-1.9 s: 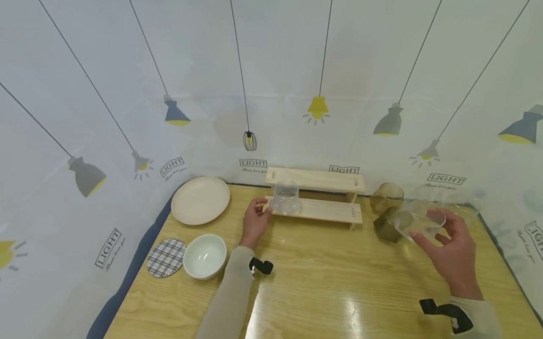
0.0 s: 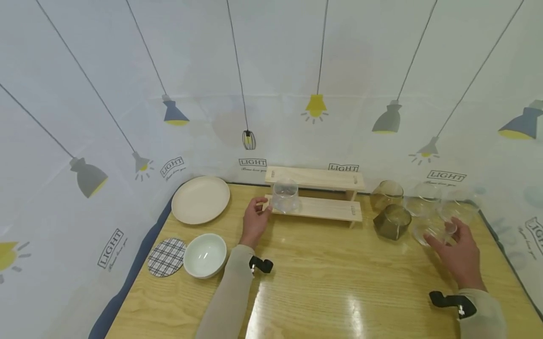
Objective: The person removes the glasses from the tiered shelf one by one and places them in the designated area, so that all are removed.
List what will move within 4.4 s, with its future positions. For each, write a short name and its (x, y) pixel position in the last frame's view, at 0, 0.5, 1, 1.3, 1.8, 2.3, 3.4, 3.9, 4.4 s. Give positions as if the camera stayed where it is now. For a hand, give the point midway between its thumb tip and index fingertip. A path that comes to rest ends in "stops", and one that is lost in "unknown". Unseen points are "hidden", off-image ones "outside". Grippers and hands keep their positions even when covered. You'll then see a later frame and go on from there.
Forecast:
clear textured glass: (285, 196) (285, 196) (285, 196) (285, 196) (285, 196) (285, 196) (285, 195) (295, 203) (319, 212)
right hand: (432, 222) (441, 219) (433, 210) (407, 206) (357, 196) (318, 194) (287, 194) (295, 200) (319, 210)

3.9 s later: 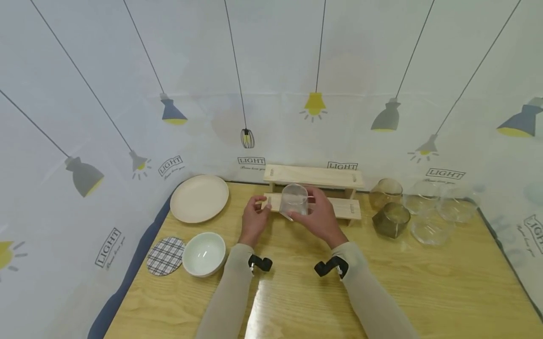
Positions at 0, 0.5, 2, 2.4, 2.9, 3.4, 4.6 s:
clear textured glass: (294, 202) (318, 211) (450, 223) (489, 223) (500, 224) (486, 231) (476, 234)
right hand: (294, 199) (318, 209) (442, 222) (479, 219) (493, 220) (475, 229) (470, 232)

